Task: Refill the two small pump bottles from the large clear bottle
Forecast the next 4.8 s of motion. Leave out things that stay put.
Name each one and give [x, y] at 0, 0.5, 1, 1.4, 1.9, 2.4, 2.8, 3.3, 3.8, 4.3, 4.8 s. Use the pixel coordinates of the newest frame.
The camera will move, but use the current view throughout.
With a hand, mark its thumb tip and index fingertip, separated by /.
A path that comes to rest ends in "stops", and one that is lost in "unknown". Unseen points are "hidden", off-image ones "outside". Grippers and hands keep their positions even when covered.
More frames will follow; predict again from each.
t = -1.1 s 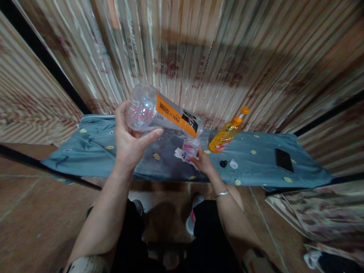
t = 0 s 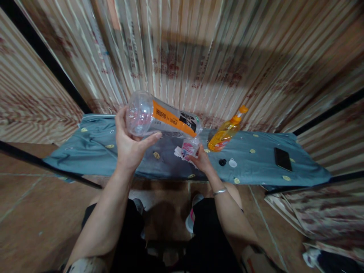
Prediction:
large clear bottle with orange label: [162, 118] [161, 118] [160, 117] [160, 115] [161, 113] [161, 112] stops
left hand: [159, 136]/[131, 109] [159, 134]/[131, 110] [157, 134]/[130, 109] [159, 134]/[130, 106] [161, 132]/[130, 102] [161, 134]/[130, 102] [162, 134]/[131, 100] stops

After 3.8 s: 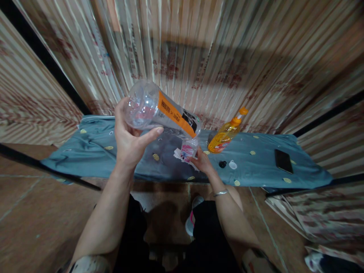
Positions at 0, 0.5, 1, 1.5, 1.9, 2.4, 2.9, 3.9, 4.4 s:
left hand: [163, 135]/[132, 100] [161, 133]/[131, 101] [162, 134]/[130, 100] [162, 138]/[131, 99] [162, 140]/[130, 97] [158, 143]/[130, 97] [158, 142]/[130, 96] [161, 138]/[133, 93] [163, 139]/[134, 93]

